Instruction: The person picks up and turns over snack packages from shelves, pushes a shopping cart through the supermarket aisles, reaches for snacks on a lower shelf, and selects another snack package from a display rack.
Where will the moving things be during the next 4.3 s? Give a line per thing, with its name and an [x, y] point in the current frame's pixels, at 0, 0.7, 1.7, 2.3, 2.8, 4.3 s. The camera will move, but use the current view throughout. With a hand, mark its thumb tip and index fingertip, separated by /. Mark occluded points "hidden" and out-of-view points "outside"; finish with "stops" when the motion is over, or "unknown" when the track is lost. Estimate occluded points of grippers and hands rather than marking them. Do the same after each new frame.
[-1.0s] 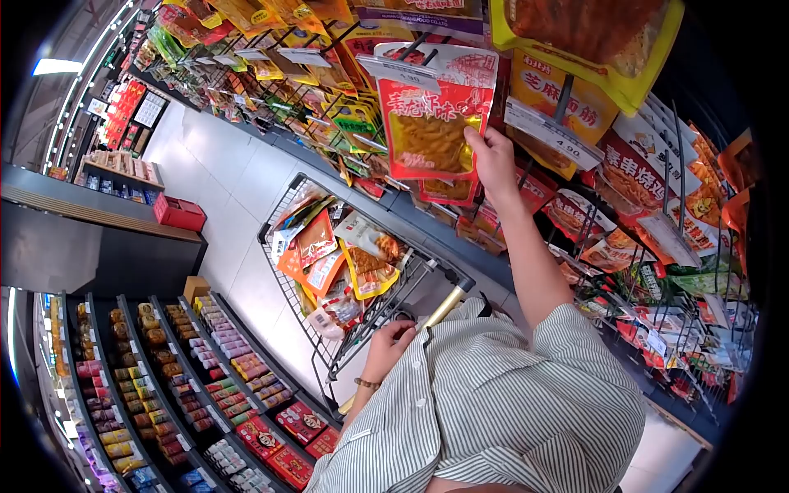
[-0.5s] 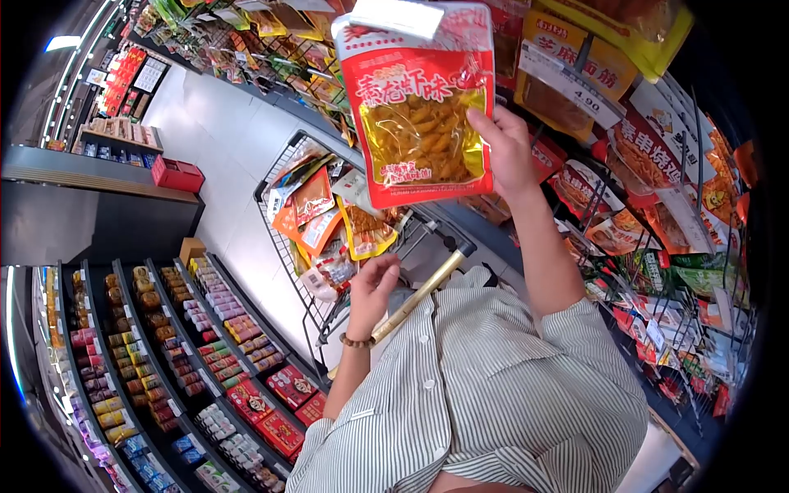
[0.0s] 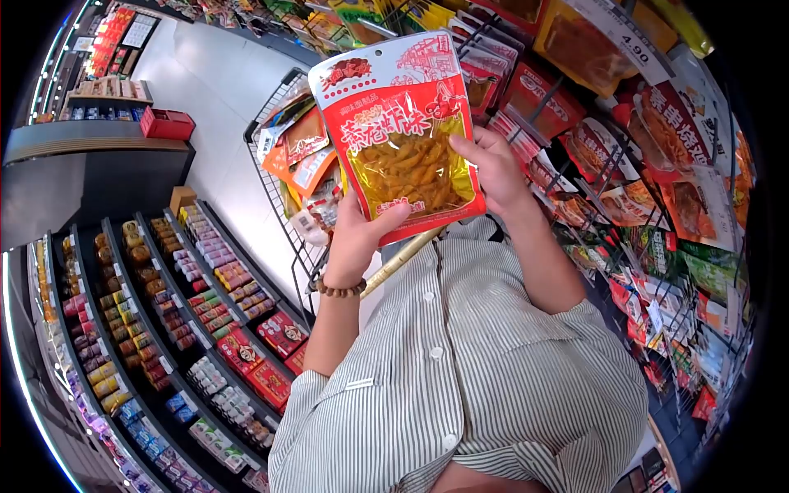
red and white snack packet with yellow window: [398, 136] [405, 148] [396, 120] [383, 122] [386, 123] [395, 143]
left hand: [400, 205]/[388, 174] [418, 218]/[409, 192] [416, 214]/[407, 190] stops
right hand: [454, 138]/[437, 132] [442, 190]/[437, 161] [442, 204]/[437, 164] [436, 209]/[430, 178] [438, 206]/[434, 181] [444, 214]/[438, 176]

